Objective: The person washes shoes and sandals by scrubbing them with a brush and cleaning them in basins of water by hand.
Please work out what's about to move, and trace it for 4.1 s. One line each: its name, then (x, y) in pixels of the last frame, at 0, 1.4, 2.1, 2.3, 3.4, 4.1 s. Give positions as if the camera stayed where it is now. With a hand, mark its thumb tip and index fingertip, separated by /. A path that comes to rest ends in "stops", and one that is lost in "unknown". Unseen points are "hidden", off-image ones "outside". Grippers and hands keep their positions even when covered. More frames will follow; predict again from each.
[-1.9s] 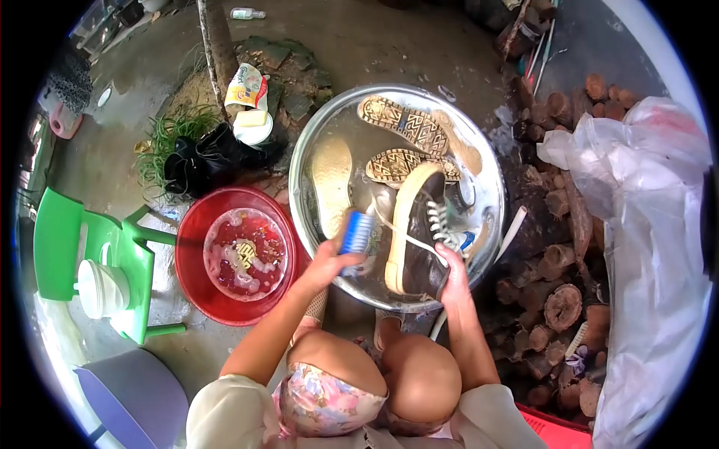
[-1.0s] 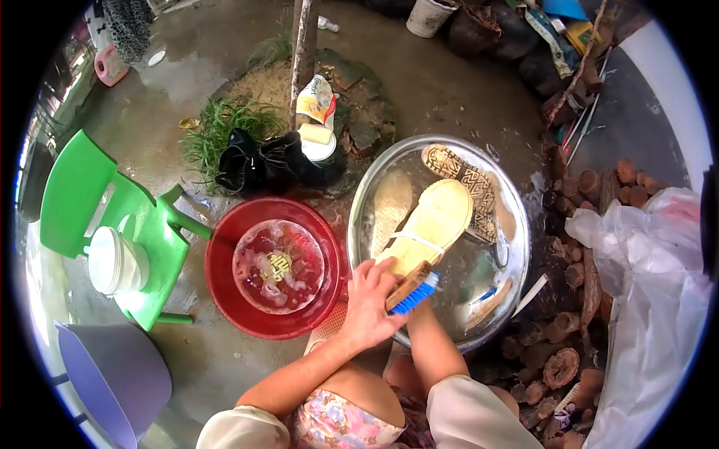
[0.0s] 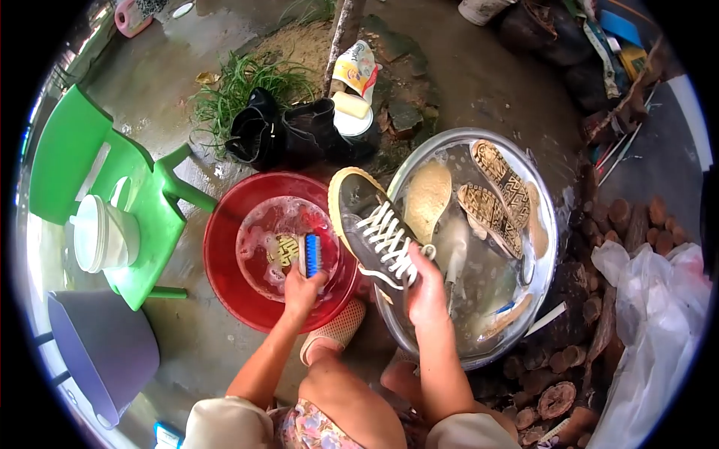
dark sneaker with white laces and cream sole: (374, 233) (396, 249) (403, 273) (402, 274) (434, 265) (409, 271)
wooden scrub brush with blue and white bristles: (310, 255) (304, 281) stops
left hand: (324, 273)/(317, 268) (372, 280)/(374, 271) (361, 290)/(364, 284) (341, 287)/(340, 279) (434, 270)/(434, 264) (393, 281)/(403, 260)
right hand: (414, 246)/(399, 237) (436, 243)/(411, 228) (439, 256)/(413, 238) (435, 254)/(411, 236) (404, 265)/(390, 260) (500, 281)/(456, 278)

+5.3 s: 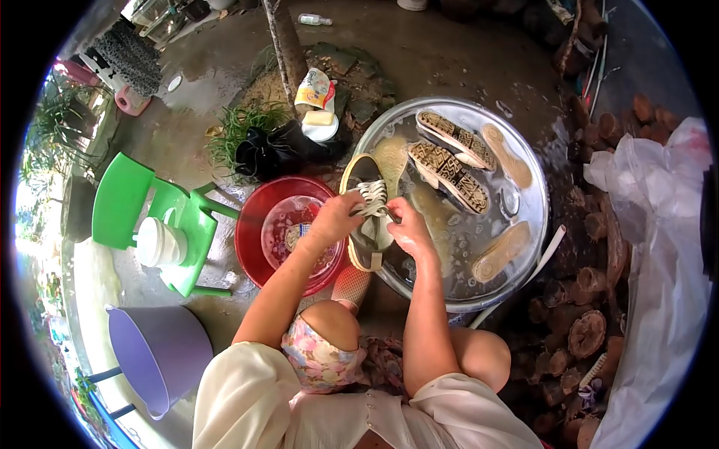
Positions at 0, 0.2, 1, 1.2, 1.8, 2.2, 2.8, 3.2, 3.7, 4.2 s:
left hand: (361, 220)/(363, 204) (357, 220)/(358, 206) (372, 205)/(373, 197) (373, 205)/(374, 202) (370, 181)/(379, 176) (356, 227)/(355, 214) (340, 232)/(338, 221) (339, 234)/(338, 223) (340, 236)/(338, 224) (314, 241)/(313, 236)
right hand: (390, 223)/(389, 204) (393, 223)/(391, 202) (386, 228)/(387, 210) (387, 225)/(387, 209) (384, 225)/(385, 210) (385, 225)/(373, 196) (354, 236)/(361, 239) (357, 240)/(371, 240) (363, 218)/(359, 212) (368, 209)/(363, 207)

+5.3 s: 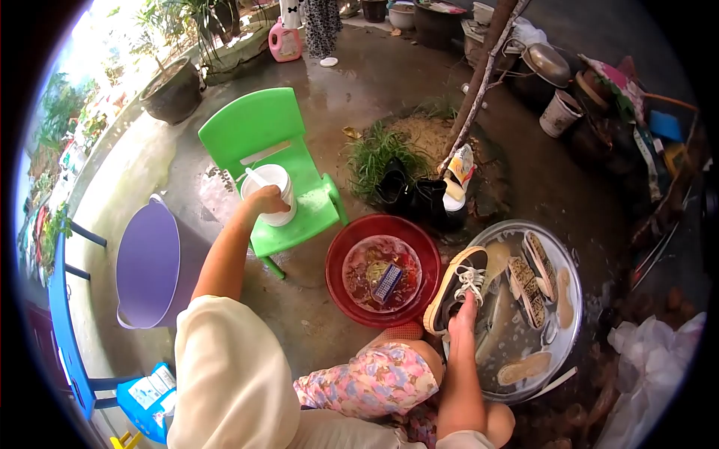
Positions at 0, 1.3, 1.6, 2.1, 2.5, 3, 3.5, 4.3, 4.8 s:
dark sneaker with white laces and cream sole: (457, 288) (465, 281) (466, 281) (466, 282) (460, 285) (461, 286) (469, 278) (457, 290) (458, 289)
wooden scrub brush with blue and white bristles: (388, 283) (388, 283) (388, 283) (388, 283) (390, 275) (429, 285) (460, 290) (483, 266) (484, 260)
left hand: (290, 210)/(275, 205) (479, 293)/(484, 279) (470, 304)/(474, 290) (458, 304)/(462, 295) (397, 286)/(384, 270) (427, 283)/(437, 273) (465, 301)/(476, 281) (484, 280)/(492, 266) (487, 274)/(493, 259)
right hand: (471, 288)/(464, 284) (487, 296)/(471, 278) (486, 297)/(464, 281) (488, 294)/(468, 279) (479, 289)/(463, 278) (483, 289)/(465, 278) (485, 295)/(467, 276) (481, 292)/(463, 277) (480, 292)/(463, 281)

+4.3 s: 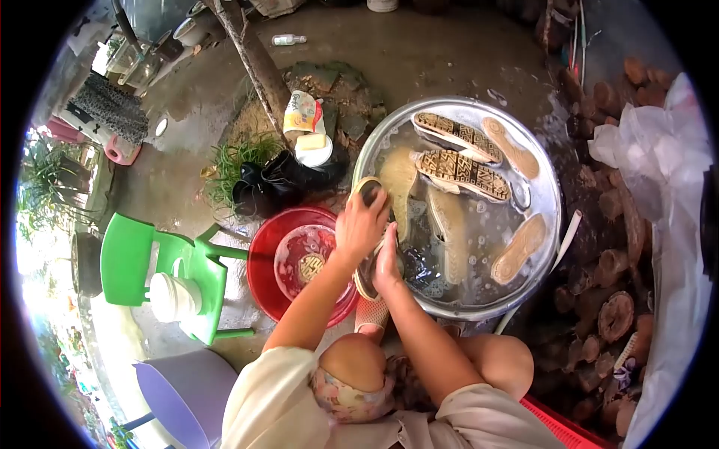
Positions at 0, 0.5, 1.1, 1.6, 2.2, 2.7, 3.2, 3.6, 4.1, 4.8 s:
wooden scrub brush with blue and white bristles: (370, 203) (366, 196) (367, 205) (387, 211) (359, 236) (355, 199) (357, 212) (358, 211) (359, 210) (352, 213)
left hand: (383, 215)/(381, 194) (383, 206)/(377, 185) (380, 219)/(374, 199) (399, 219)/(396, 201) (369, 235)/(358, 215) (368, 195)/(358, 180) (372, 219)/(365, 196) stops
right hand: (395, 226)/(372, 221) (396, 225)/(378, 222) (399, 223)/(376, 220) (410, 221)/(380, 215) (395, 223)/(382, 225) (395, 223)/(378, 224) (369, 238)/(373, 245) (391, 224)/(398, 237) (388, 192)/(388, 187) (389, 247)/(391, 240)

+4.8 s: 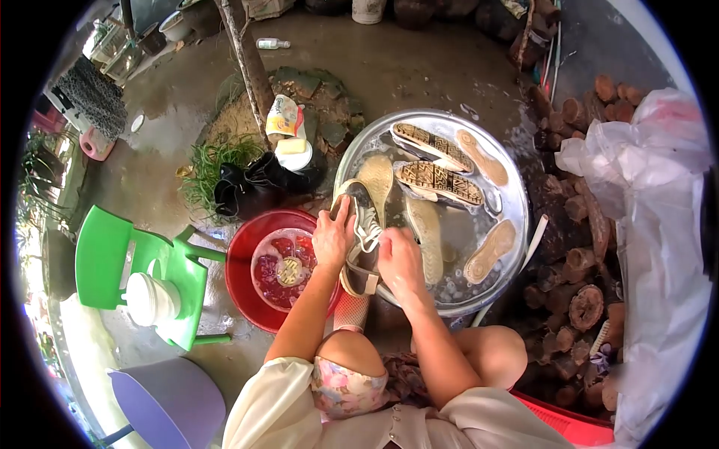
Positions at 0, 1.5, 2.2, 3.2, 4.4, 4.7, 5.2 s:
wooden scrub brush with blue and white bristles: (340, 213) (343, 235) (363, 240) (351, 258) (342, 207) (348, 273) (357, 247)
left hand: (353, 219)/(346, 196) (344, 224)/(340, 208) (372, 241)/(367, 223) (362, 257)/(356, 236) (339, 202)/(330, 193) (347, 263)/(339, 246) (368, 248)/(365, 228)
right hand: (378, 245)/(379, 239) (376, 227)/(359, 229) (390, 225)/(357, 223) (379, 225)/(359, 225) (373, 223)/(360, 224) (374, 222)/(358, 224) (398, 221)/(360, 223)

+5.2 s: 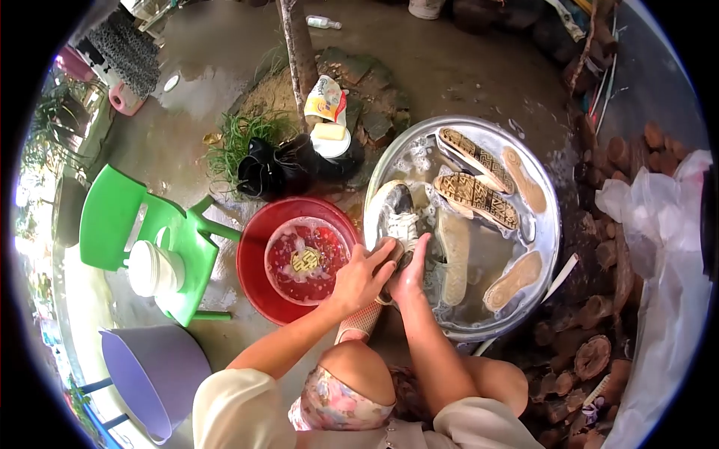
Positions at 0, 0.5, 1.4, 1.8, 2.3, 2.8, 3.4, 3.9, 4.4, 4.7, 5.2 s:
dark sneaker with white laces and cream sole: (392, 233) (399, 243) (392, 235) (384, 231) (383, 237) (364, 244) (379, 251) (386, 225) (392, 232) (405, 230) (390, 242)
wooden scrub brush with blue and white bristles: (384, 257) (398, 206) (405, 239) (411, 252) (419, 270) (414, 274) (384, 198) (379, 181) (404, 189) (381, 229) (388, 197)
left hand: (395, 261)/(396, 238) (413, 217)/(409, 191) (411, 245)/(414, 212) (415, 259)/(424, 229) (424, 272)/(427, 253) (413, 278)/(423, 251) (392, 216)/(393, 186) (392, 193)/(387, 162) (412, 204)/(411, 175) (398, 228)/(387, 202) (398, 213)/(395, 185)
right hand: (431, 236)/(390, 230) (439, 243)/(417, 230) (364, 249)/(375, 242) (354, 257)/(373, 239) (378, 260)/(380, 250) (366, 260)/(366, 254) (359, 267)/(374, 254) (372, 248)/(379, 241) (383, 248)/(385, 247) (406, 244)/(394, 238) (418, 234)/(399, 224)

